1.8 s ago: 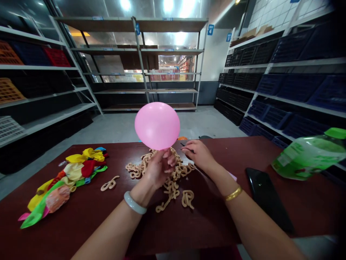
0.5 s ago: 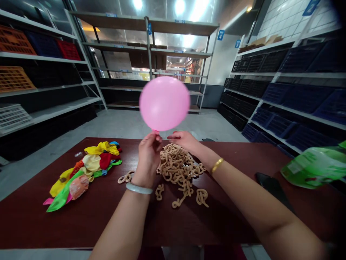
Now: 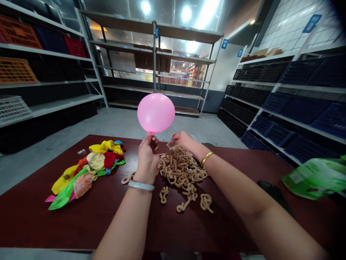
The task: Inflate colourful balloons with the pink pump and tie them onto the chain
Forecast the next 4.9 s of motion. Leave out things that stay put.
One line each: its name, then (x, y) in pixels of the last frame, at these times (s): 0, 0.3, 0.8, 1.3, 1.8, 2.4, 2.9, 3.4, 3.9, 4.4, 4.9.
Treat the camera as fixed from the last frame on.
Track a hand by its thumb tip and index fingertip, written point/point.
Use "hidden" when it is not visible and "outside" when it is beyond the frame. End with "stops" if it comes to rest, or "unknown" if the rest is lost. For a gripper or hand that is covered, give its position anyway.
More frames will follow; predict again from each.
inflated pink balloon: (156, 113) (135, 123) (177, 125) (175, 130) (188, 126) (178, 119) (176, 120) (187, 131) (193, 131) (188, 128) (184, 131)
beige plastic chain: (181, 170) (183, 171) (193, 175) (190, 177) (193, 177) (190, 176) (188, 173) (193, 177) (200, 177) stops
left hand: (153, 134)/(152, 135) (156, 135)/(155, 136) (178, 142)/(177, 143) (179, 144)/(176, 146) (183, 148)/(181, 149) (184, 145)/(179, 147) (179, 143)/(176, 146) (185, 148)/(186, 148) (189, 153)/(190, 151) (189, 152)/(191, 151) (190, 152)/(191, 154)
right hand: (171, 143)/(172, 145) (176, 133)/(174, 137) (180, 143)/(180, 145) (181, 147)/(180, 147) (172, 130)/(168, 131) (176, 147)/(173, 148) (182, 144)/(180, 147) (189, 152)/(185, 154) (192, 152)/(190, 153) stops

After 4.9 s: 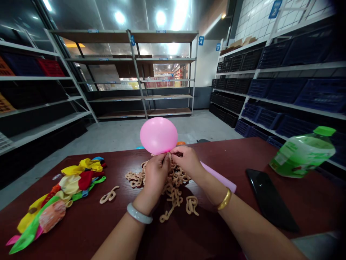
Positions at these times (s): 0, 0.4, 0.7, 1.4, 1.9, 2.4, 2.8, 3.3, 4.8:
inflated pink balloon: (158, 136) (163, 135) (160, 134) (164, 133) (159, 129) (163, 135) (160, 133) (160, 131) (156, 130)

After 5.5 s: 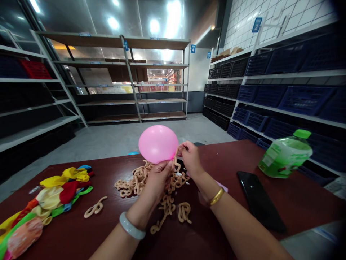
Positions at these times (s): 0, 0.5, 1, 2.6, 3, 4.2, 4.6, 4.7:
inflated pink balloon: (158, 144) (155, 139) (153, 135) hidden hidden hidden hidden hidden
peach balloon: (25, 235) (25, 235) (25, 235) (75, 190) (85, 165) (130, 157) (135, 156) (138, 157)
pink hand pump: (221, 187) (221, 187) hidden hidden hidden (198, 182) (180, 164) (175, 171)
uninflated green balloon: (5, 244) (5, 244) (5, 244) (71, 225) (74, 232) stops
uninflated magenta balloon: outside outside outside (86, 206) (89, 203) stops
left hand: (175, 163)/(175, 168) (165, 162)/(167, 162) (158, 161)/(161, 159) unknown
right hand: (180, 146)/(179, 149) (161, 159)/(164, 162) (160, 148)/(164, 153) (64, 186)/(69, 185) (87, 154)/(90, 153) (192, 182)/(194, 170) (183, 170)/(183, 158) (178, 177)/(177, 165)

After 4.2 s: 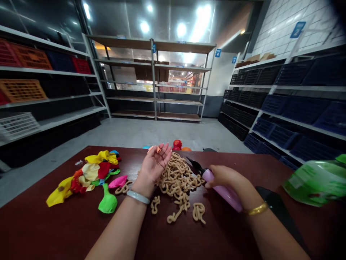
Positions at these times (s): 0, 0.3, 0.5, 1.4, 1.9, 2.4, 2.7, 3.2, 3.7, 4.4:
peach balloon: (155, 150) (158, 150) (161, 151) (165, 154) (167, 150) (166, 150) (170, 148) (168, 149) (158, 148) (166, 152)
pink hand pump: (217, 185) (202, 165) (198, 170) (201, 172) (203, 173) (210, 178) (212, 178) (214, 183) stops
left hand: (158, 147)/(161, 146) (158, 148)/(161, 148) (161, 148)/(165, 148) (177, 152)/(180, 152) (171, 148)/(177, 146) (178, 152)/(178, 152) (180, 152)/(182, 152) (176, 151)/(175, 145) (166, 146)/(166, 138) (172, 149)/(175, 144)
right hand: (208, 185)/(209, 173) (200, 171)/(201, 160) (195, 177)/(195, 165) (193, 179)/(195, 171) (194, 180)/(192, 170) (195, 182)/(193, 174) (196, 182)/(191, 173) (196, 185)/(190, 178) stops

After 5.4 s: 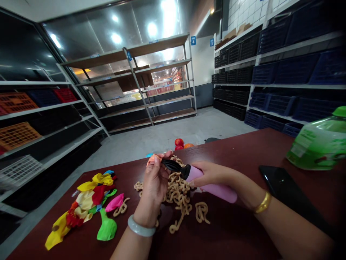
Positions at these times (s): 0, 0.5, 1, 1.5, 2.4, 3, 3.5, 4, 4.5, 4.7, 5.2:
peach balloon: (154, 161) (151, 164) (144, 165) (114, 163) (140, 166) (115, 160) (128, 161) (107, 165) (130, 162) (138, 164) (104, 168)
pink hand pump: (203, 181) (202, 184) (187, 175) (194, 169) (190, 174) (192, 171) (187, 174) (188, 172) (190, 172) (188, 171) (190, 164)
left hand: (158, 158)/(162, 157) (163, 159)/(166, 159) (157, 156)/(156, 161) (136, 156)/(136, 160) (159, 159)/(162, 158) (133, 157)/(138, 161) (150, 159)/(153, 164) (130, 156)/(133, 162) (151, 158)/(154, 163) (163, 159)/(165, 164) (132, 156)/(133, 161)
right hand: (192, 186)/(187, 177) (190, 188)/(184, 181) (187, 192)/(183, 170) (198, 178)/(197, 167) (190, 187)/(187, 177) (194, 181)/(194, 171) (189, 184)/(190, 172) (191, 180)/(193, 170) (191, 181)/(194, 169) (187, 180)/(191, 169) (191, 170)/(195, 161)

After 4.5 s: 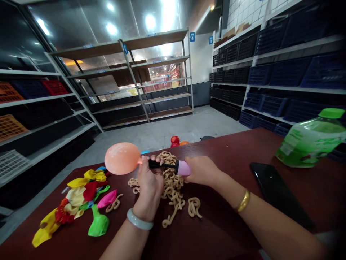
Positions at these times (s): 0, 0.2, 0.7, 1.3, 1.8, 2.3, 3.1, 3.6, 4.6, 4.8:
peach balloon: (123, 158) (132, 160) (95, 164) (125, 159) (90, 164) (126, 164) (123, 158) (104, 156) (105, 154) (84, 165)
pink hand pump: (184, 168) (182, 168) (185, 161) (180, 169) (187, 165) (183, 170) (185, 169) (184, 167) (183, 169) (187, 166)
left hand: (146, 154)/(148, 160) (157, 155)/(159, 161) (125, 152)/(127, 157) (155, 156)/(156, 162) (125, 154)/(126, 159) (157, 158)/(157, 163) (150, 157)/(151, 163) (137, 154)/(137, 160) (142, 155)/(142, 160) (125, 153)/(124, 159)
right hand: (185, 177)/(188, 166) (181, 176)/(185, 165) (185, 166)/(189, 158) (178, 175)/(183, 168) (186, 171)/(190, 164) (181, 177)/(185, 168) (183, 178)/(188, 169) (183, 176)/(187, 167) (181, 177)/(185, 168) (185, 176)/(189, 167)

